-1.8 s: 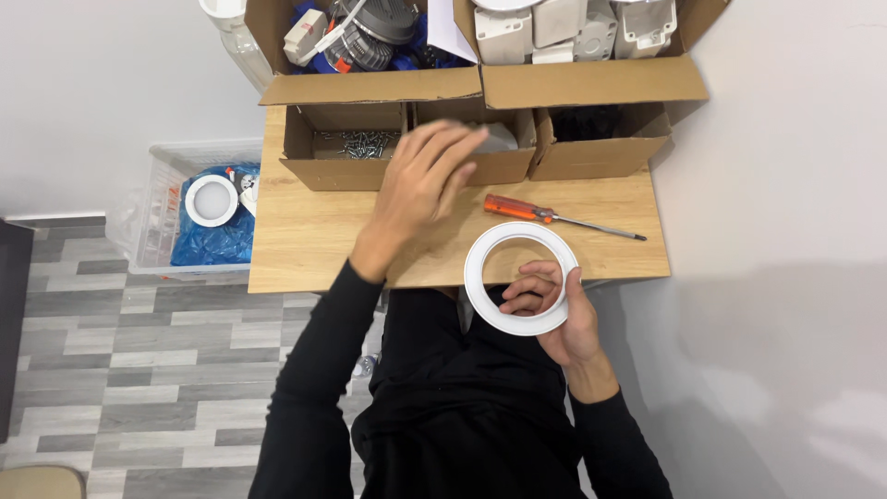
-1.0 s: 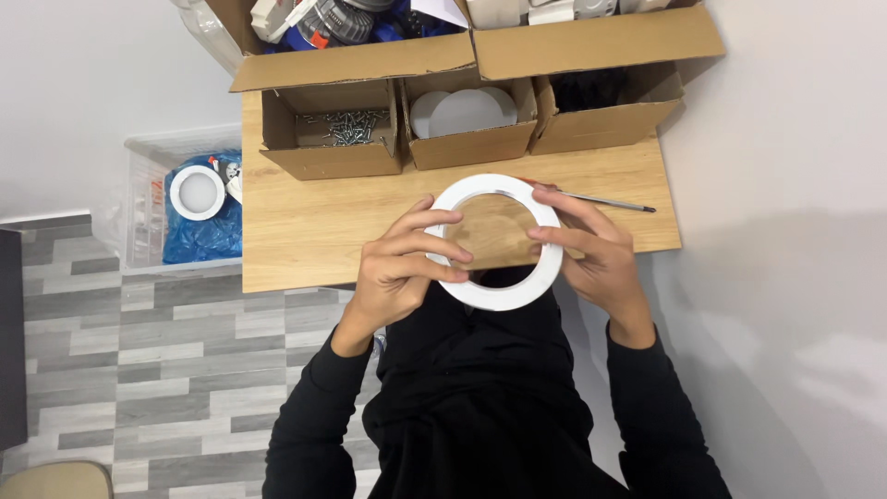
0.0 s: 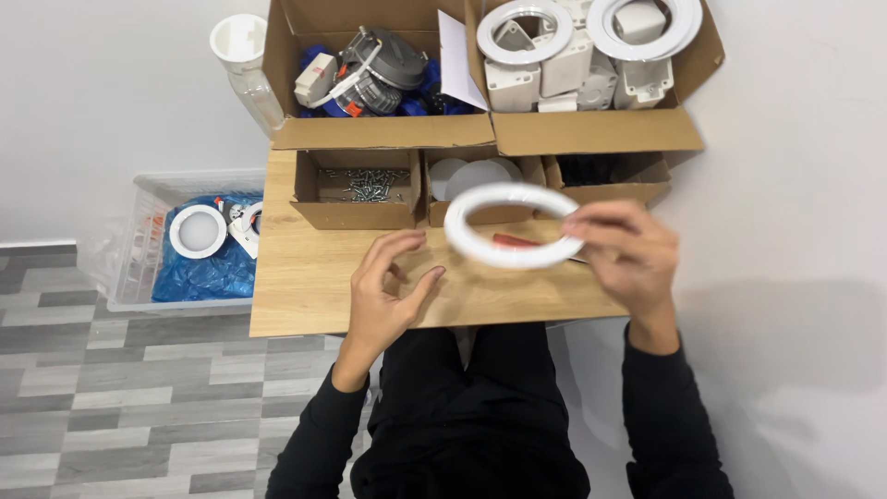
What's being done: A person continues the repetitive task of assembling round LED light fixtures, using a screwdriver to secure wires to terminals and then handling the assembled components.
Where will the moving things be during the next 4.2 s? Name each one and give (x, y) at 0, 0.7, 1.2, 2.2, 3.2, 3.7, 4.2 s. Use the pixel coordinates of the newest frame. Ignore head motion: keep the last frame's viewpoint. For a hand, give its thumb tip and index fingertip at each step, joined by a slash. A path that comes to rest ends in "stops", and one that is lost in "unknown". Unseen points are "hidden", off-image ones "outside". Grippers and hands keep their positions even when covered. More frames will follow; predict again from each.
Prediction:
white plastic trim ring: (516, 226) (543, 20) (508, 28) hidden hidden hidden hidden
white plastic trim ring: (198, 231) (198, 231) (198, 231) (190, 227) (136, 260) (186, 400) (394, 395)
gray round LED housing with wire: hidden hidden hidden hidden (144, 259) (183, 401) (419, 401)
left hand: (443, 270)/(429, 242) (435, 278)/(429, 269) (418, 290)/(414, 278) (222, 239)/(197, 234) (99, 259)/(110, 260) (101, 436)/(141, 383) (382, 423)/(402, 392)
right hand: (564, 227)/(566, 231) (568, 39)/(547, 35) (547, 125)/(556, 92) (357, 328)/(345, 308) (363, 331)/(357, 310) (379, 339)/(368, 319) (406, 463)/(407, 369)

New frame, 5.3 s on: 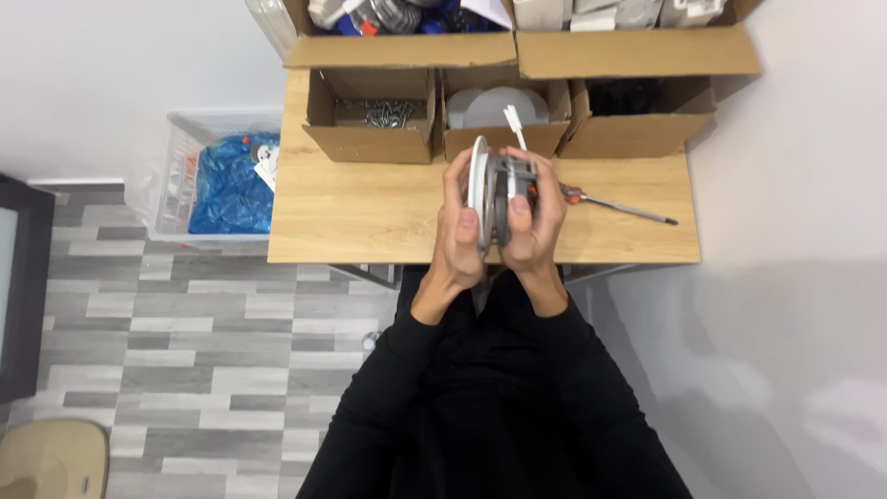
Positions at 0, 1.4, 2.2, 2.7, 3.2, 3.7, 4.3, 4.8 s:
white plastic trim ring: (478, 191) (410, 207) stops
gray round LED housing with wire: (504, 197) (527, 233) (516, 225) stops
orange-handled screwdriver: (574, 195) (574, 195) (583, 187) (669, 221) (639, 231) (631, 229) (594, 218) (593, 210)
left hand: (477, 218)/(482, 146) (515, 305)/(454, 183) (542, 261)/(499, 185) (540, 260)/(494, 191) stops
right hand: (513, 199)/(512, 151) (575, 198)/(507, 184) (559, 189)/(560, 165) (697, 203)/(728, 191) (682, 229)/(777, 212) (670, 224)/(762, 202) (587, 221)/(679, 165) (582, 211)/(676, 148)

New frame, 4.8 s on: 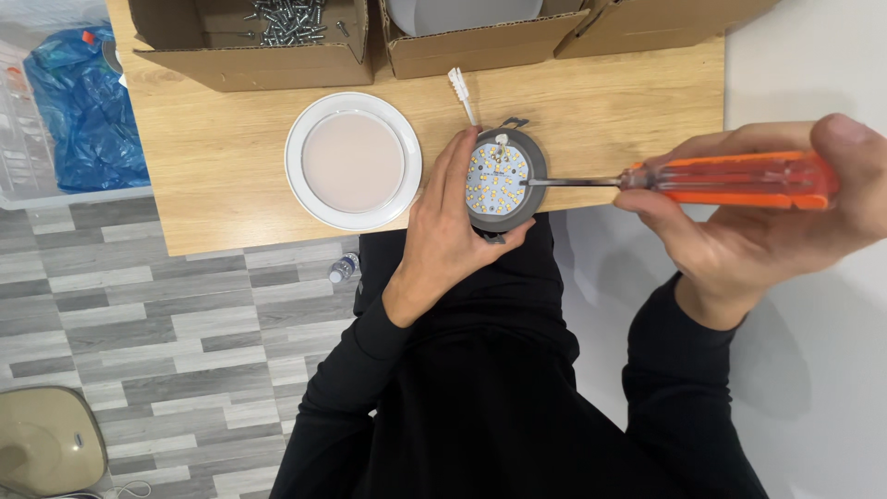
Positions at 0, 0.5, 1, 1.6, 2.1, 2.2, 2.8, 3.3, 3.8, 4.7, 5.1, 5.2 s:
orange-handled screwdriver: (628, 182) (648, 183) (619, 207) (613, 214) (582, 231) (582, 231) (593, 205) (603, 164) (577, 185) (558, 186) (640, 142) (638, 138)
right hand: (614, 186)/(838, 130) (678, 169)/outside (642, 205)/(840, 183) (637, 225)/(826, 219) (600, 260)/(712, 234) (581, 261)/(752, 231) (620, 200)/(817, 158) (640, 154)/(847, 101) (618, 194)/(783, 153) (541, 199)/(706, 123) (687, 131)/outside (690, 125)/outside

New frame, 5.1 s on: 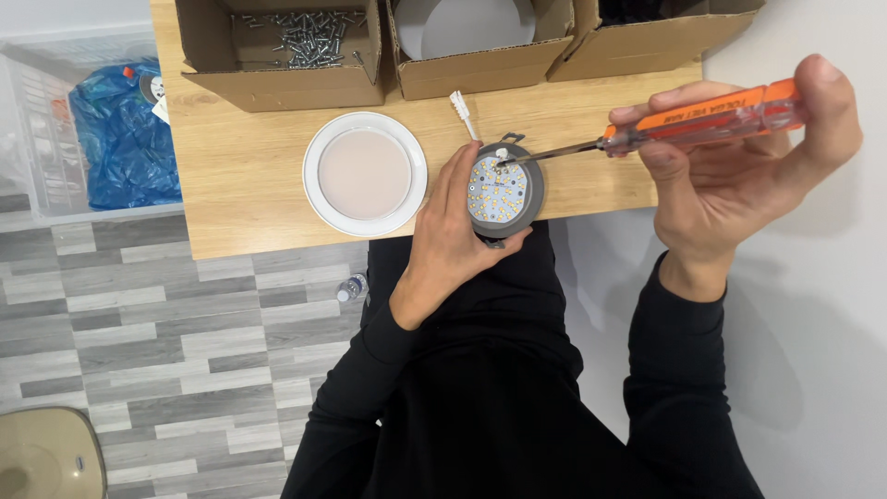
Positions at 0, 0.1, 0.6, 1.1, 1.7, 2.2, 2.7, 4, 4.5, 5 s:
gray round LED housing with wire: (500, 190) (500, 190) (500, 190) (502, 190) (505, 198) (529, 268) (554, 299) (556, 283) outside hidden
orange-handled screwdriver: (611, 141) (611, 139) (605, 143) (570, 151) (591, 145) (639, 191) (613, 231) (583, 249) (577, 178) (581, 136)
left hand: (526, 227)/(473, 147) (525, 227)/(472, 147) (526, 228)/(472, 147) (526, 227)/(472, 146) (526, 229)/(474, 146) (542, 291)/(493, 185) (524, 321)/(496, 219) (477, 265)/(494, 183) outside unknown
right hand: (654, 133)/(807, 74) (657, 128)/(807, 67) (647, 136)/(786, 81) (578, 157)/(683, 80) (610, 128)/(654, 82) (619, 164)/(609, 157) (579, 192)/(570, 200) (598, 247)/(557, 184) (538, 191)/(534, 160) (530, 149)/(530, 127)

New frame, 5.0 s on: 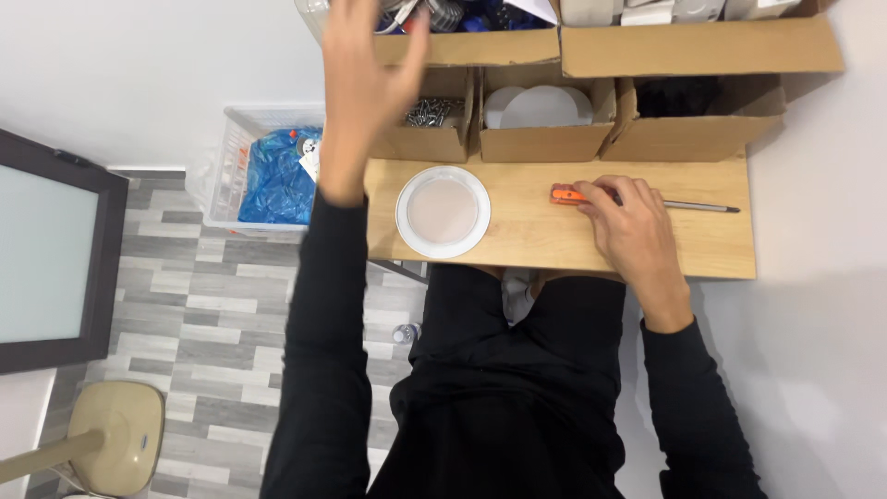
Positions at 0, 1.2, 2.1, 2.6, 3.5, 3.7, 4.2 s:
white plastic trim ring: (442, 212) (544, 255) (561, 262) (570, 238) (550, 221) (546, 232) (543, 190)
frosted diffuser disc: (442, 212) (513, 250) (557, 96) stops
right hand: (578, 205)/(580, 188) (599, 242)/(532, 239) (625, 253)/(553, 274) (647, 235)/(577, 255) (617, 230)/(610, 218) (610, 225)/(606, 214) (610, 195)/(618, 183)

